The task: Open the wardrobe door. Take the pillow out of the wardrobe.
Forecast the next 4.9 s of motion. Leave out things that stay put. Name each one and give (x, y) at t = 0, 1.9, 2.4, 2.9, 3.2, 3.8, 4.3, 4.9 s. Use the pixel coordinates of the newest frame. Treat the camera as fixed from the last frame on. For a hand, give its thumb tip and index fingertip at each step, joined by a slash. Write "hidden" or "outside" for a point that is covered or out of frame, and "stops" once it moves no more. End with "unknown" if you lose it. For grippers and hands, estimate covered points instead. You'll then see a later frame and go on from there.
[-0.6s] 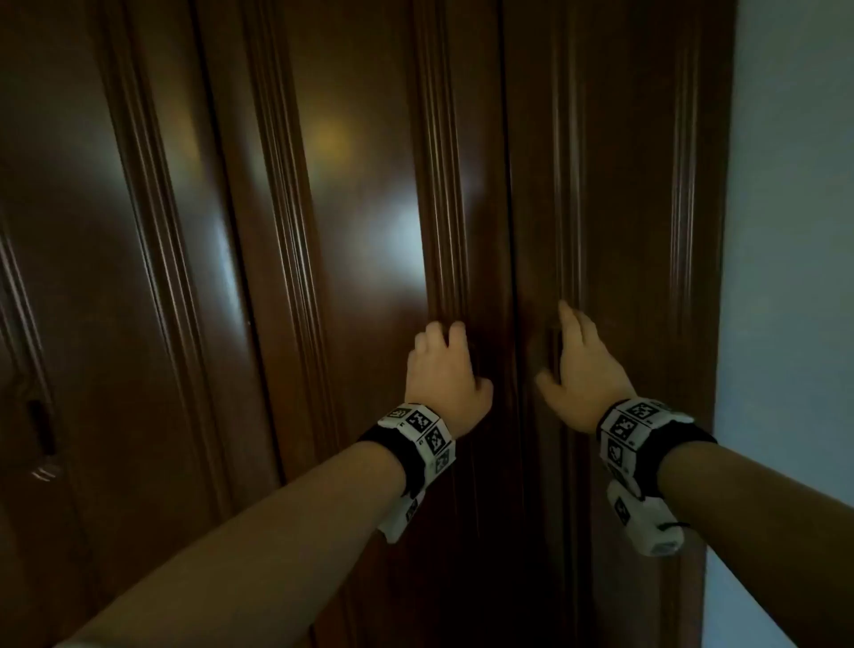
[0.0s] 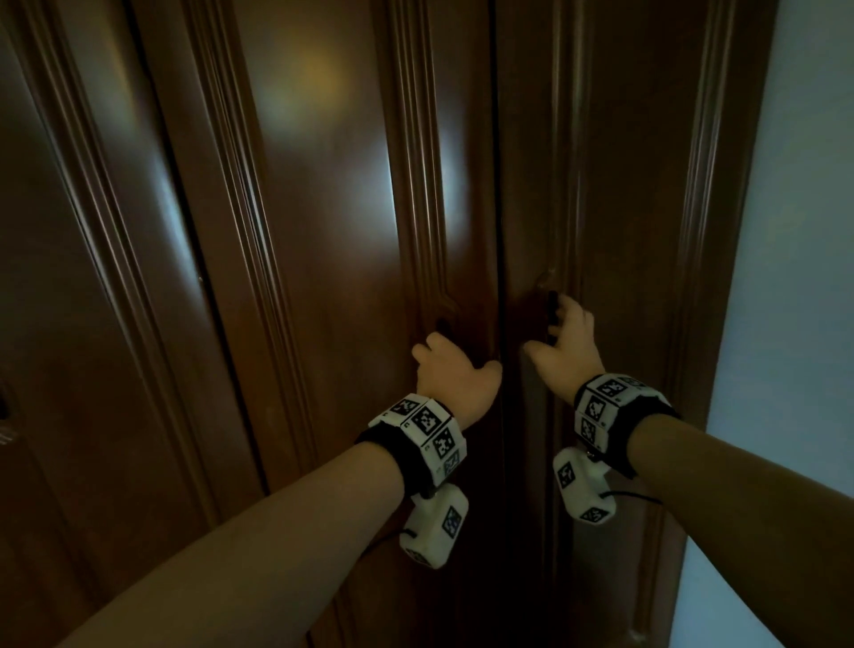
dark wooden wardrobe door: (358, 274) (127, 414) outside outside stops
dark wooden wardrobe door: (617, 274) (747, 297) (783, 289) (817, 281) (805, 437) stops
left hand: (497, 359)/(446, 341) (232, 510)/(58, 445) (250, 502)/(114, 388) (395, 498)/(347, 437) (416, 450)/(371, 409) (423, 414)/(407, 406) (449, 526)/(432, 520) (456, 586)/(437, 551)
right hand: (525, 341)/(560, 293) (823, 424)/(837, 426) unknown

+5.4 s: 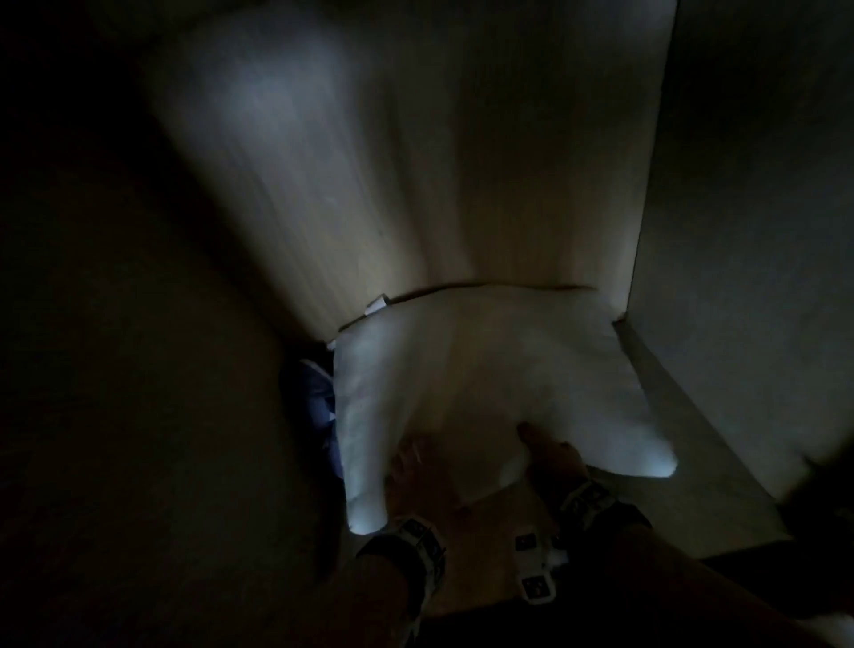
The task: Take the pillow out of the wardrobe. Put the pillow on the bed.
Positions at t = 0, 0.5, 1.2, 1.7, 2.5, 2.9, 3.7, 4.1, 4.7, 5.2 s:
white pillow: (487, 390) (525, 401) outside hidden hidden hidden hidden hidden hidden hidden
left hand: (469, 491)/(416, 430) (408, 447)/(409, 366) unknown
right hand: (518, 419)/(531, 438) (563, 335)/(580, 334) unknown

